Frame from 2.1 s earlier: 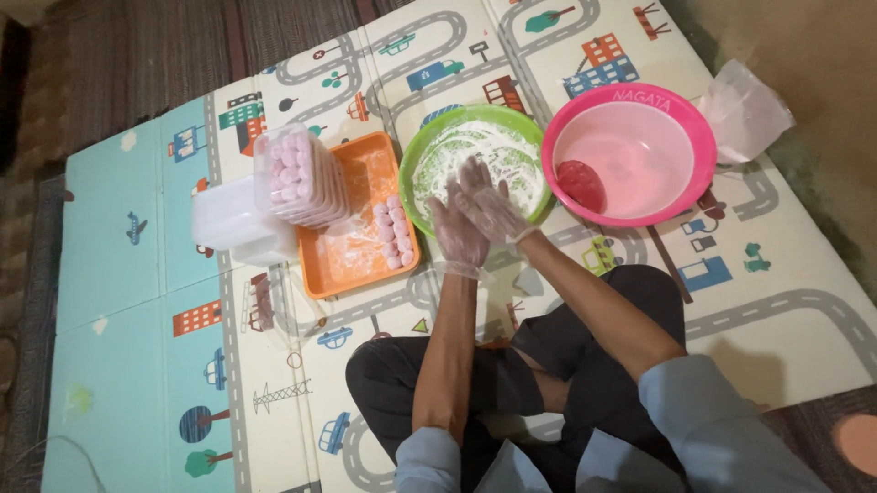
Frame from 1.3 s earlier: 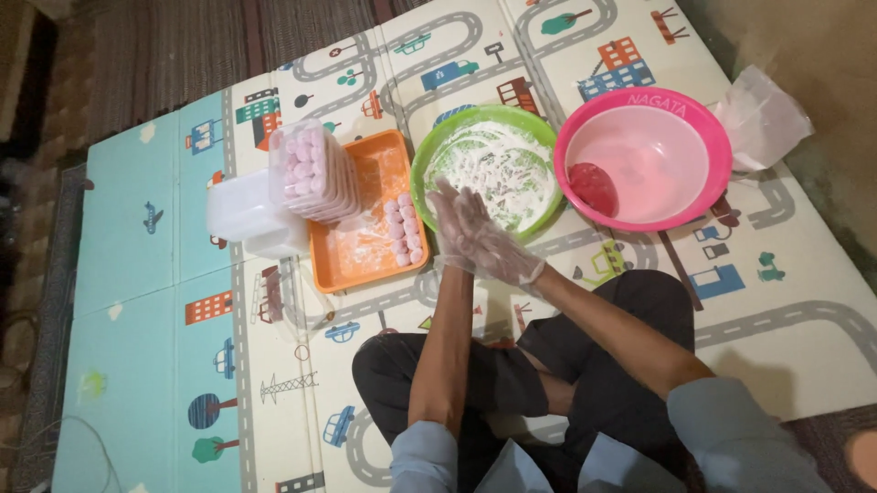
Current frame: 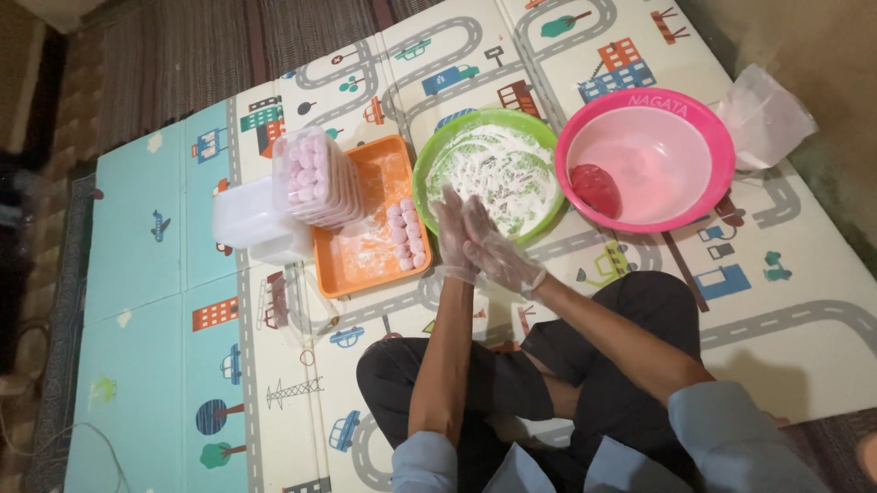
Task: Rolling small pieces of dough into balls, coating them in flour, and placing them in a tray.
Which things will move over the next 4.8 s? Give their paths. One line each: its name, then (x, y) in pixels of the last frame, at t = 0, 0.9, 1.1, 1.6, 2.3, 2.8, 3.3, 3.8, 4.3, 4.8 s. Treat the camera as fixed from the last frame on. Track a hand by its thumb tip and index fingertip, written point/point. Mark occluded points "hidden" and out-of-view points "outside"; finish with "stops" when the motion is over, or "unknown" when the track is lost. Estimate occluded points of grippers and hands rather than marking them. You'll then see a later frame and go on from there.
left hand: (441, 189)/(466, 161) (433, 205)/(463, 177) (444, 202)/(479, 174) (505, 223)/(497, 199) (472, 213)/(480, 204) (470, 212)/(474, 214) (475, 215)/(478, 207) (474, 223)/(469, 215) (452, 227)/(448, 223) (451, 223)/(449, 220)
right hand: (443, 241)/(442, 194) (458, 235)/(452, 194) (473, 209)/(482, 172) (500, 188)/(518, 158) (485, 217)/(486, 209) (477, 218)/(476, 208) (480, 222)/(475, 215) (478, 225)/(476, 219) (496, 214)/(493, 207) (481, 233)/(471, 228)

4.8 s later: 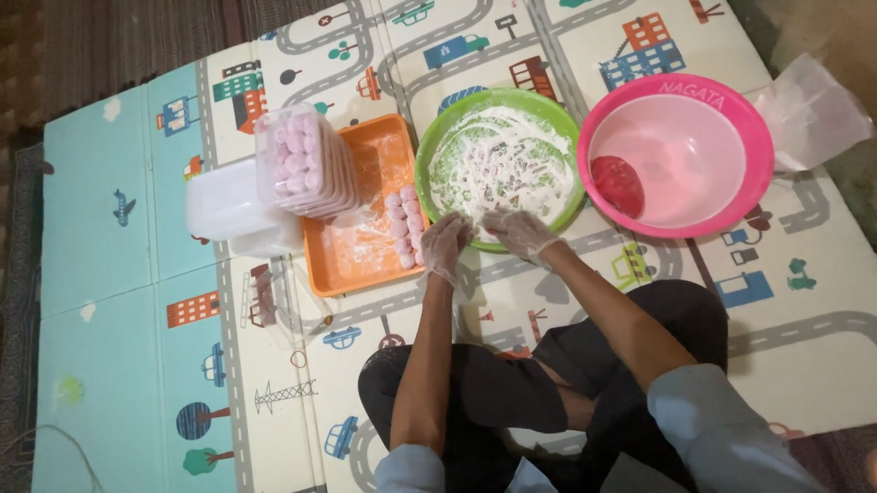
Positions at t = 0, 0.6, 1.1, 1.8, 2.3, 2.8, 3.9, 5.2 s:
left hand: (460, 218)/(457, 214) (451, 218)/(448, 211) (436, 217)/(438, 212) (435, 222)/(438, 217) (441, 221)/(442, 216) (441, 219)/(443, 214) (444, 221)/(446, 215) (471, 218)/(468, 209)
right hand: (492, 231)/(482, 224) (486, 215)/(490, 211) (481, 228)/(484, 223) (481, 233)/(481, 224) (482, 225)/(482, 217) (490, 222)/(498, 221) (497, 222)/(496, 211) (478, 236)/(463, 217)

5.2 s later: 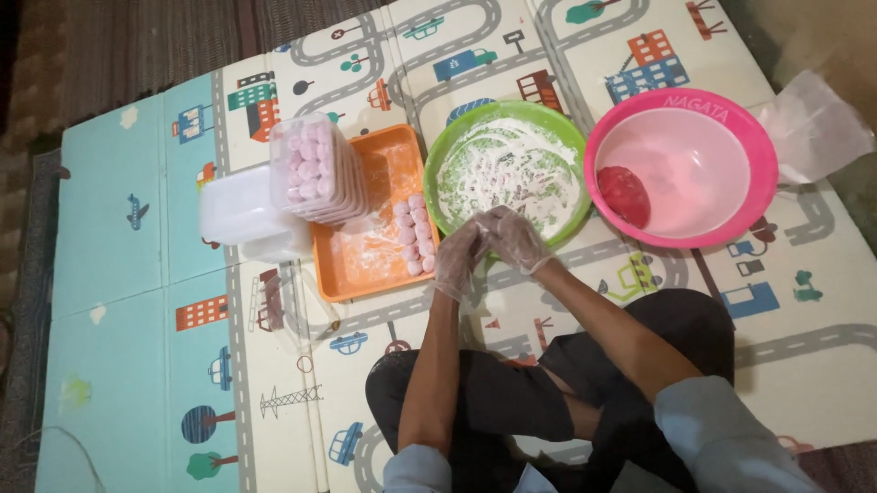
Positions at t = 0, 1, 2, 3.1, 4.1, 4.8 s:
large red dough lump: (622, 197) (622, 197) (614, 191) (598, 187) (593, 173) (612, 132)
left hand: (474, 225)/(472, 217) (413, 216)/(398, 205) (603, 208)/(587, 177) (622, 211)/(597, 172) (622, 221)/(609, 195) (623, 216)/(609, 191)
right hand: (481, 244)/(467, 224) (487, 202)/(478, 197) (620, 216)/(609, 187) (596, 184)/(595, 179) (594, 164)/(597, 167) (627, 120)/(616, 128)

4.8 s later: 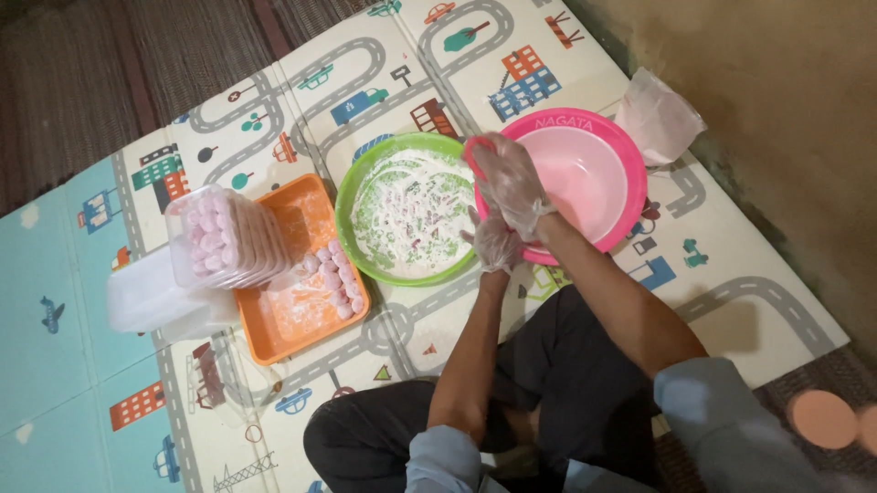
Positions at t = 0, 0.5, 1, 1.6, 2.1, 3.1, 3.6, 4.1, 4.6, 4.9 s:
large red dough lump: (480, 156) (466, 182) (520, 224) stops
small pink dough ball: hidden hidden (430, 239) (408, 260) (405, 260) (405, 269) (413, 257) (414, 260) (410, 272) (408, 266)
left hand: (522, 224)/(507, 202) (505, 223)/(497, 202) (409, 233)/(424, 229) (398, 263)/(398, 246) (398, 259)/(404, 245) (397, 264)/(405, 263) (400, 266)/(402, 249) (409, 263)/(418, 249) (400, 263)/(407, 254) (393, 263)/(402, 256)
right hand: (472, 150)/(466, 159) (466, 157)/(453, 166) (412, 249)/(406, 228) (408, 260)/(404, 221) (403, 277)/(391, 252) (399, 261)/(396, 248) (407, 248)/(394, 251) (405, 277)/(392, 260) (399, 280)/(390, 267) (407, 287)/(399, 259)

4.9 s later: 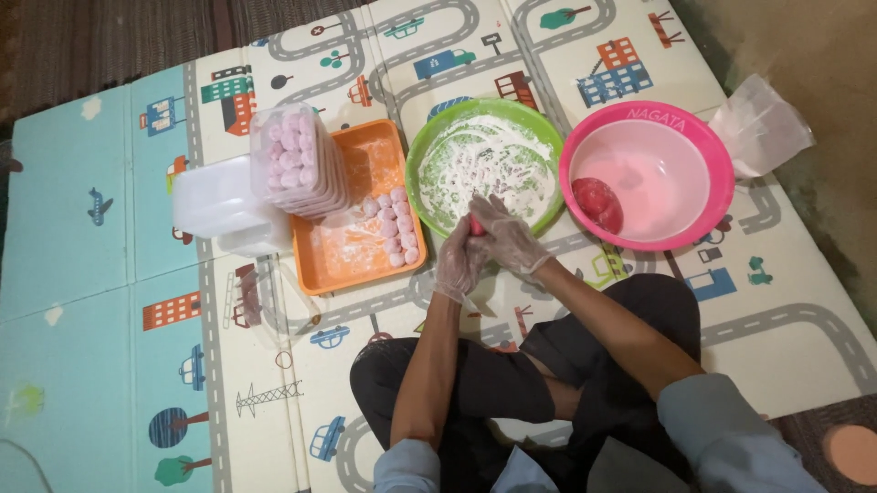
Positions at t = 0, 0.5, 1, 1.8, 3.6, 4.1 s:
left hand: (465, 218)/(474, 213) (468, 217)/(473, 209) (493, 236)/(483, 220) (462, 223)/(475, 222) (465, 232)/(492, 200) (438, 208)/(461, 171)
right hand: (468, 246)/(465, 218) (473, 227)/(468, 213) (477, 225)/(475, 219) (456, 233)/(463, 228) (467, 209)/(467, 171) (461, 229)/(467, 187)

